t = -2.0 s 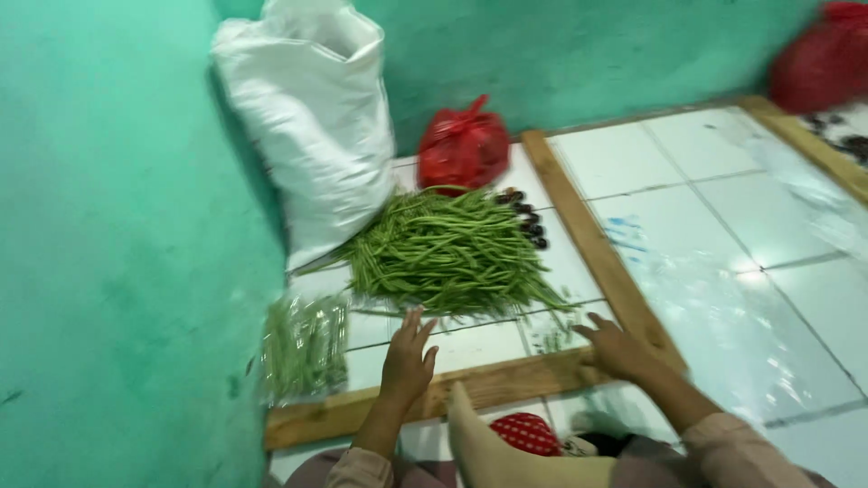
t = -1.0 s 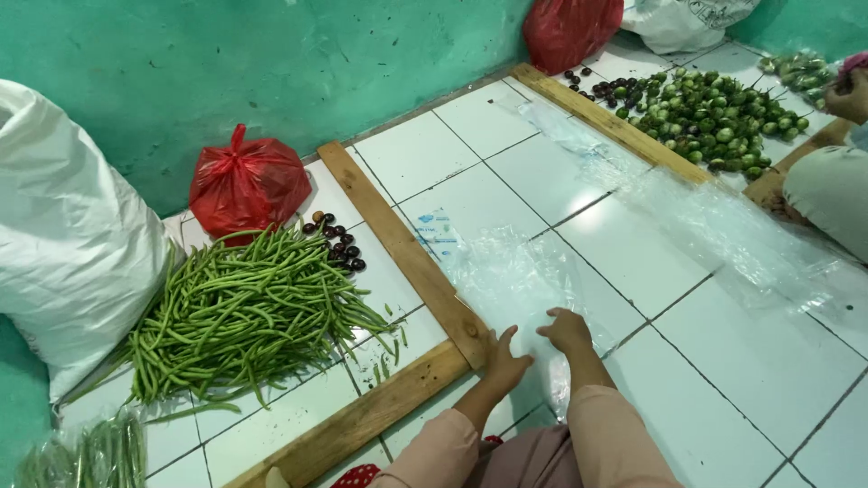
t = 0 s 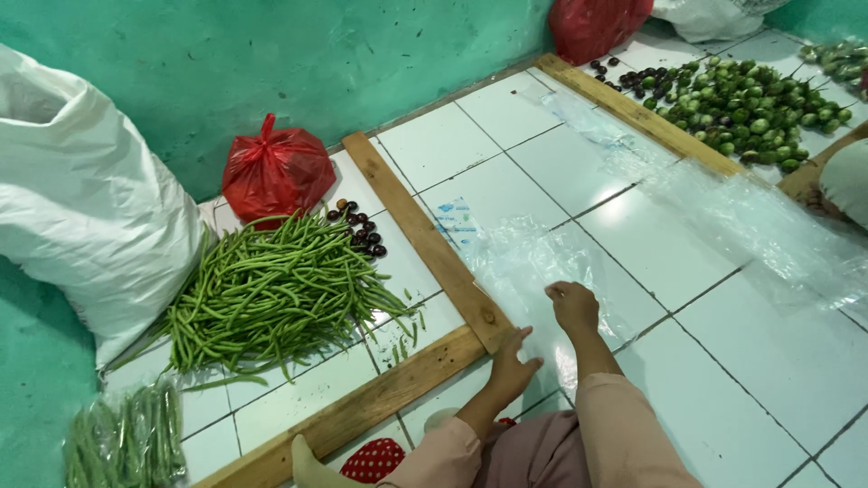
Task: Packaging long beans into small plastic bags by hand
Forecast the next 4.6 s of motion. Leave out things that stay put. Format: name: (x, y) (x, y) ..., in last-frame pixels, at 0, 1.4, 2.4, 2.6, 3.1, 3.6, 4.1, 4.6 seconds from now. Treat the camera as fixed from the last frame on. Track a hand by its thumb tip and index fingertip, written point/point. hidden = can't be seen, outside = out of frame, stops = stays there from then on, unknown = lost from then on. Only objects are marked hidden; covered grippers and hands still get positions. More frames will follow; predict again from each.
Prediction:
small clear plastic bag: (570, 319) (173, 431) (181, 408) (187, 403) (187, 401) (185, 403) (186, 401) (190, 408)
long green bean: hidden hidden hidden hidden (289, 375) (272, 352) (179, 362) (176, 389)
left hand: (541, 360)/(531, 327) (162, 433)/(162, 437) (176, 411)/(180, 412) (176, 410)/(179, 412) (178, 408)/(179, 412) (175, 409)/(177, 413) (175, 409)/(176, 414) (178, 410)/(187, 408)
right hand: (551, 289)/(546, 290) (183, 429)/(169, 396) (179, 383)/(187, 365) (246, 335)/(250, 330) (280, 388)/(291, 383) (278, 347)/(278, 345) (213, 352)/(216, 352) (191, 368)/(193, 365)

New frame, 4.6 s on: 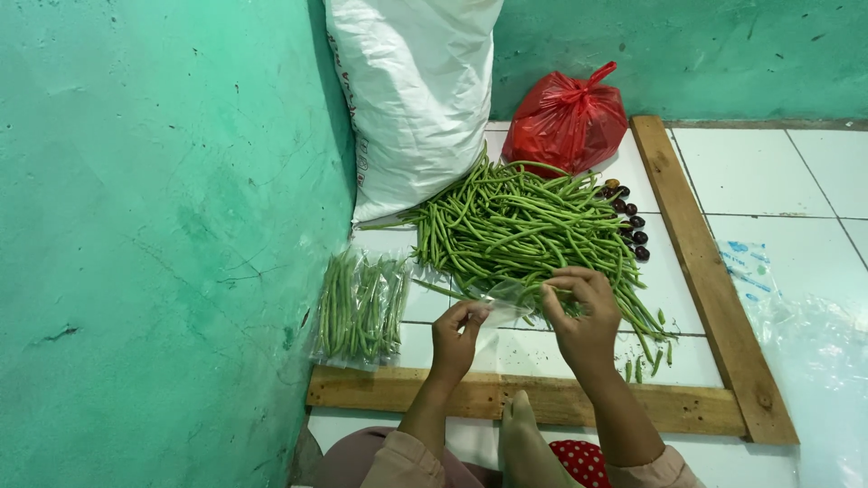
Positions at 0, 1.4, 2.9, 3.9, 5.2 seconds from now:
long green bean: (522, 296) hidden (513, 329) (502, 324) (499, 323)
long green bean: hidden hidden hidden (569, 284) (637, 267)
left hand: (485, 308)/(490, 310) (487, 308)/(500, 307) (505, 343)/(499, 330) (499, 322)/(493, 313) (496, 321)/(490, 306)
right hand: (546, 285)/(549, 283) (521, 325)/(522, 326) (532, 297)/(529, 286) (555, 296)/(570, 282) (742, 255)/(728, 259)

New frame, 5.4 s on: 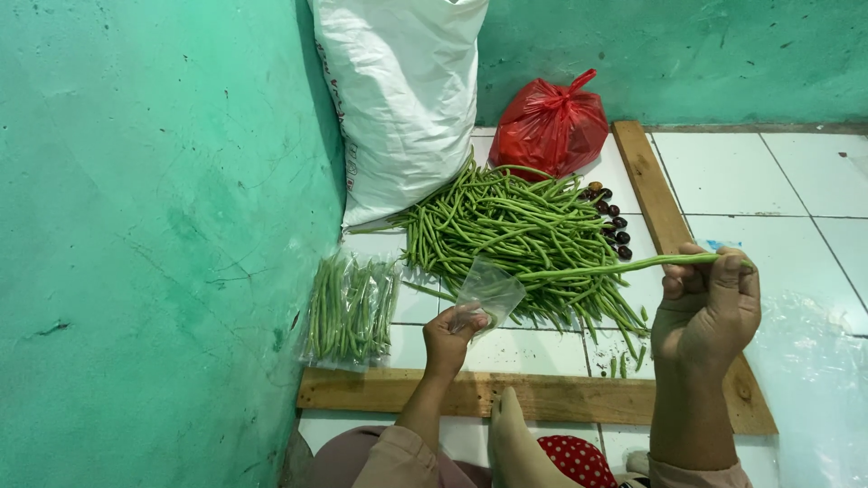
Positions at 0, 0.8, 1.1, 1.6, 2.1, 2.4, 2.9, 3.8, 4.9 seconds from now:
small clear plastic bag: (483, 305) (491, 308) (504, 315) (521, 335) (494, 325) (488, 323) (485, 320) (480, 295) (480, 294)
long green bean: (488, 321) (495, 323) (506, 330) (522, 354) (506, 339) (495, 342) (496, 339) (483, 315) (484, 317)
long green bean: (631, 266) (625, 267) (592, 273) (547, 286) (498, 323) (482, 329) (483, 331) (470, 291) (472, 291)
left hand: (486, 320)/(480, 307) (488, 323)/(485, 312) (500, 333)/(496, 309) (514, 348)/(519, 334) (482, 314)/(494, 308) (476, 308)/(489, 304) (473, 307)/(484, 299) (484, 313)/(475, 304) (477, 310)/(473, 307)
right hand: (731, 254)/(721, 256) (707, 253)/(701, 259) (658, 254)/(650, 254) (589, 253)/(592, 253) (520, 303)/(526, 295) (516, 306)/(522, 303) (521, 303)/(525, 302) (555, 284)/(561, 277) (576, 260)/(576, 265)

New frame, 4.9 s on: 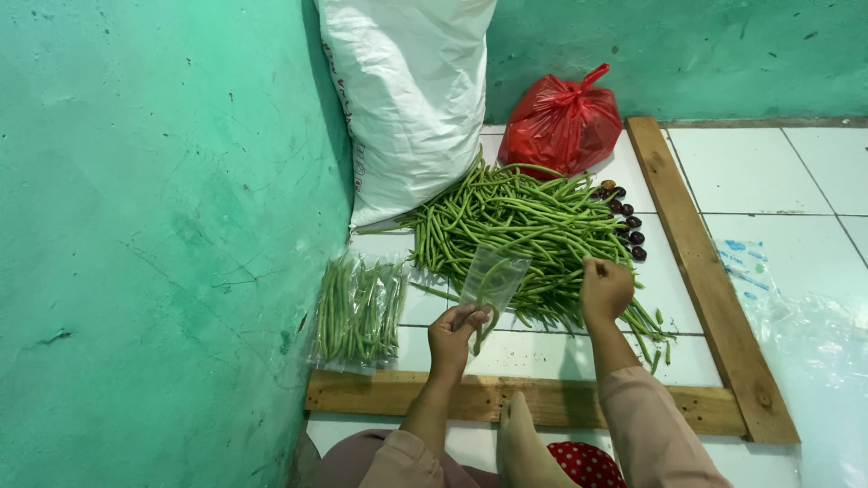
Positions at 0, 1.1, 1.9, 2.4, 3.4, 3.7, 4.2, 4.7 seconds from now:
small clear plastic bag: (488, 296) (507, 308) (516, 313) (509, 320) (497, 324) (487, 326) (506, 331) (502, 317)
long green bean: (492, 319) (505, 327) (516, 337) (513, 343) (504, 350) (498, 349) (520, 357) (512, 341)
long green bean: (480, 293) (500, 305) hidden hidden hidden hidden hidden hidden
long green bean: (586, 266) (634, 271) (582, 286) (551, 284) (498, 314) (487, 326) (504, 340) hidden
left hand: (485, 312)/(481, 308) (498, 328)/(496, 317) (510, 332)/(504, 311) (499, 327)/(499, 317) (487, 315)/(494, 309) (474, 310)/(481, 305) (511, 337)/(504, 313) (514, 336)/(504, 318)
right hand: (587, 260)/(587, 266) (726, 299)/(718, 291) (661, 289)/(659, 289) (608, 272)/(608, 273) (526, 300)/(532, 301) (508, 316)/(515, 301) (531, 296)/(537, 292) (546, 293)/(554, 300)

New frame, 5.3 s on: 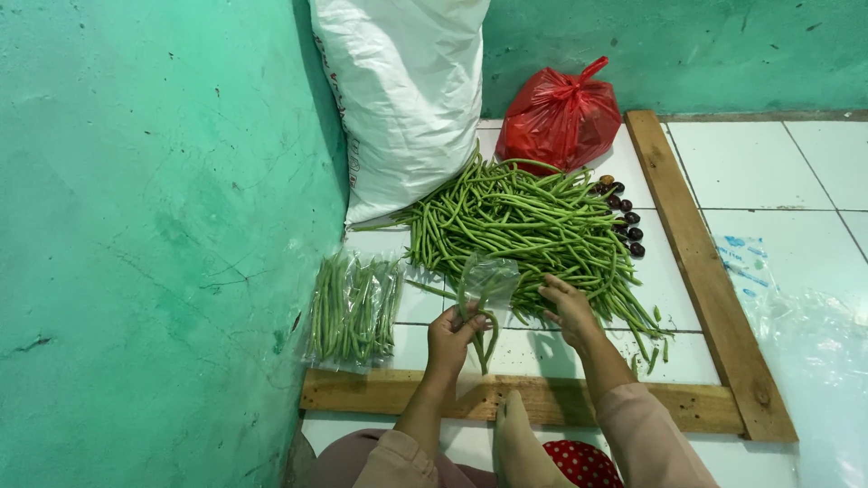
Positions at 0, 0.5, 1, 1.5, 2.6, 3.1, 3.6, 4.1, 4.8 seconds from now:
small clear plastic bag: (486, 305) (486, 307) (495, 313) (499, 320) (496, 326) (491, 332) (488, 330) (500, 322) (465, 298)
long green bean: (494, 332) (493, 333) (497, 336) (505, 339) (506, 343) (506, 349) (500, 353) (512, 354) hidden
long green bean: (559, 289) (566, 293) (623, 247) (568, 254) (498, 299) (488, 317) hidden hidden hidden
left hand: (486, 317)/(480, 306) (487, 321)/(481, 308) (497, 327)/(490, 316) (503, 332)/(498, 317) (497, 324)/(495, 309) (499, 324)/(498, 310) (488, 318)/(489, 308) (510, 346)/(503, 322) (471, 310)/(464, 300)
right hand: (537, 287)/(546, 277) (566, 277)/(575, 275) (624, 246)/(655, 227) (585, 257)/(615, 236) (519, 271)/(514, 265) (499, 308)/(503, 305) (509, 318)/(511, 311) (531, 280)/(534, 280) (543, 282)/(540, 277)

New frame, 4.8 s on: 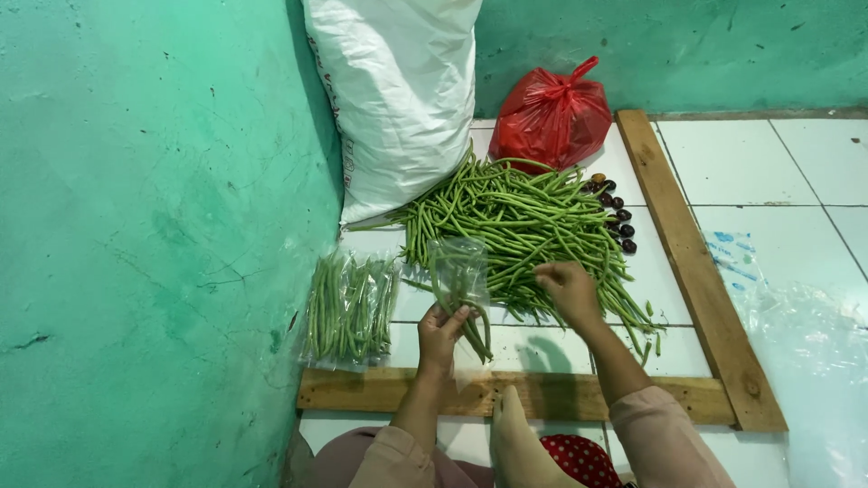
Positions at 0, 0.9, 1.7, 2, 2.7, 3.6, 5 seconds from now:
small clear plastic bag: (462, 296) (472, 298) (489, 309) (497, 306) (493, 316) (489, 319) (510, 335)
long green bean: hidden hidden (567, 241) (523, 269) (501, 297) (491, 310) hidden
left hand: (469, 307)/(461, 297) (479, 314)/(472, 301) (491, 326)/(484, 312) (498, 327)/(492, 309) (495, 327)/(493, 311) (492, 323)/(488, 305) (520, 378)/(500, 334)
right hand: (539, 279)/(536, 274) (543, 267)/(546, 242) (602, 230)/(608, 225) (544, 250)/(565, 236) (524, 261)/(528, 247) (510, 281)/(511, 278) (526, 369)/(519, 352)

